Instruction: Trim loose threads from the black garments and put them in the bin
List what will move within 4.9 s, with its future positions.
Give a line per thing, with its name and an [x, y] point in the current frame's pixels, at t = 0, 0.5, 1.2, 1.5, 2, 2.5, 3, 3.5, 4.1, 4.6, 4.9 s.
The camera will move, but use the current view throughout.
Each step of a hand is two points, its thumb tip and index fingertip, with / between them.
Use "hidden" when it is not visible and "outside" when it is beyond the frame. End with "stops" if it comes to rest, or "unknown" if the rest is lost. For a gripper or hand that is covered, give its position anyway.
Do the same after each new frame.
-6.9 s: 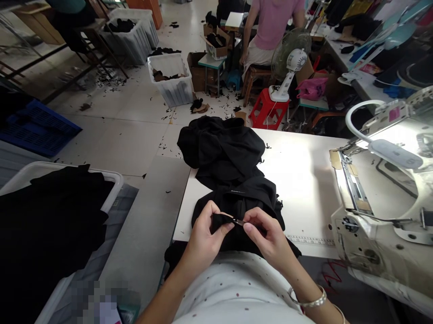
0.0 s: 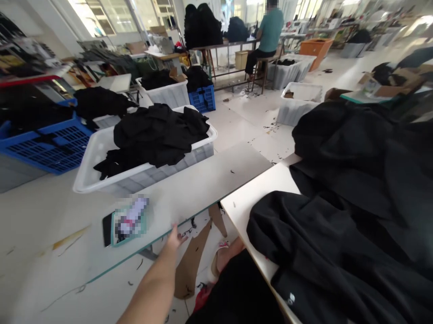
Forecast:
thread snips: hidden hidden outside outside hidden hidden outside hidden [396, 317] outside hidden
black garment: [332, 261] [332, 261] [332, 261] [330, 259] hidden outside outside outside outside outside outside

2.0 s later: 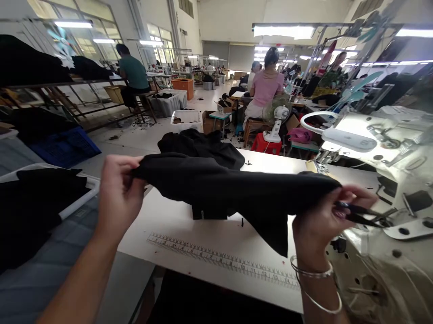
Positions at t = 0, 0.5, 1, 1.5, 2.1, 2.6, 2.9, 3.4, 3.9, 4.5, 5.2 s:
thread snips: [355, 212] [282, 272] [230, 217] [280, 237] [214, 230] [240, 243] [247, 239] [249, 239] [268, 243] [231, 248] [232, 247]
black garment: [237, 191] [224, 235] [226, 258] [223, 251] [220, 265] [223, 269] [218, 273] [221, 273] [230, 280] [228, 282] [227, 286]
left hand: [148, 169]/[141, 168] [166, 233]/[172, 229] [195, 233]/[200, 221] [190, 220]/[189, 230] [193, 224]/[194, 232] [212, 238]/[214, 246] [216, 224]/[217, 234] [211, 228]/[225, 230] [223, 245]/[224, 240] [224, 249]/[225, 237] [224, 247]/[224, 244]
right hand: [334, 186]/[338, 195] [268, 250]/[266, 253] [221, 217]/[223, 219] [263, 237]/[270, 230] [214, 230]/[211, 235] [224, 245]/[226, 248] [225, 247]/[221, 245] [227, 246]/[224, 223] [252, 235]/[240, 239] [234, 244]/[235, 255] [231, 241]/[232, 254]

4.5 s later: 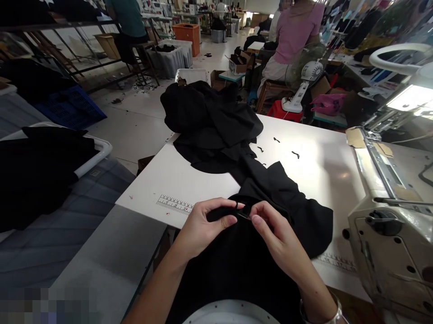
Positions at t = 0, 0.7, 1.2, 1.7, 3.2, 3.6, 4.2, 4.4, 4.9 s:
thread snips: [246, 217] [248, 217] [246, 215] [248, 218] [264, 182] [256, 192] [240, 208] [241, 208] [253, 212]
black garment: [240, 248] [238, 251] [238, 250] [238, 250] [242, 248] [237, 242] [236, 246] [237, 246] [233, 235]
left hand: [240, 217]/[241, 206] [239, 215]/[239, 213] [239, 216]/[238, 212] [238, 217]/[240, 211] [241, 210]/[222, 205] [232, 202]/[231, 204] [234, 208]/[236, 206] [234, 208]/[236, 207] [203, 180]/[209, 183]
right hand: [250, 214]/[251, 224] [247, 211]/[247, 223] [244, 209]/[245, 225] [244, 210]/[245, 224] [242, 187]/[247, 198] [258, 194]/[247, 198] [244, 211]/[241, 215] [245, 211]/[242, 215] [247, 217]/[246, 210]

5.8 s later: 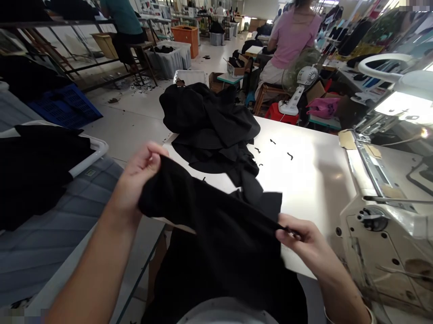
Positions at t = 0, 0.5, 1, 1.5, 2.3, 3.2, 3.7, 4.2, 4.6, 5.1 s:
thread snips: [292, 232] [278, 189] [228, 260] [217, 243] [282, 239] [259, 214] [258, 212] [257, 211] [264, 195] [262, 181]
black garment: [223, 229] [208, 205] [203, 205] [204, 199] [205, 199] [99, 180] [4, 163] stops
black garment with white lettering: hidden hidden hidden hidden hidden hidden hidden hidden [220, 150] [222, 178]
left hand: [165, 151]/[165, 163] [193, 151]/[190, 156] [187, 150]/[185, 153] [186, 148]/[184, 152] [170, 144]/[173, 150] unknown
right hand: [269, 229]/[285, 245] [261, 187]/[266, 194] [223, 249]/[219, 254] [220, 240]/[223, 245] [269, 221]/[262, 224] [247, 213]/[247, 212] unknown

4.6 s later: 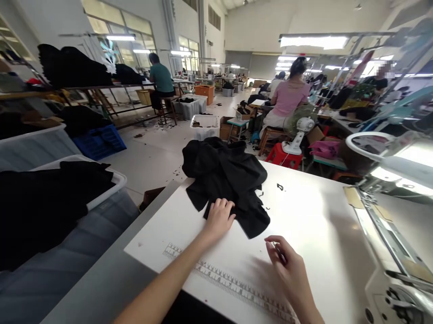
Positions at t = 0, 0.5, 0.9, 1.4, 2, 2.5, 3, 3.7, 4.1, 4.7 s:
thread snips: [280, 255] [276, 234] [343, 279] [248, 236] [349, 312] [253, 303] [263, 299] [265, 287] [254, 290] [246, 292]
black garment with white lettering: [233, 196] [236, 229] [255, 243] [240, 257] [270, 264] [257, 275] [254, 277] [255, 279] stops
left hand: [233, 214]/[236, 209] [240, 241]/[245, 231] [203, 260]/[223, 252] [190, 232]/[189, 220] [210, 253]/[214, 243] [210, 266]/[221, 269] [210, 280]/[228, 297] [238, 291]/[215, 286] [232, 279]/[211, 278] [235, 287]/[215, 282]
right hand: [267, 244]/[265, 247] [267, 234]/[271, 220] [320, 259]/[325, 260] [236, 235]/[240, 238] [335, 300]/[344, 313] [233, 298]/[235, 298] [239, 310]/[231, 306] [238, 296]/[231, 269] [260, 295]/[255, 295] [251, 292]/[251, 304]

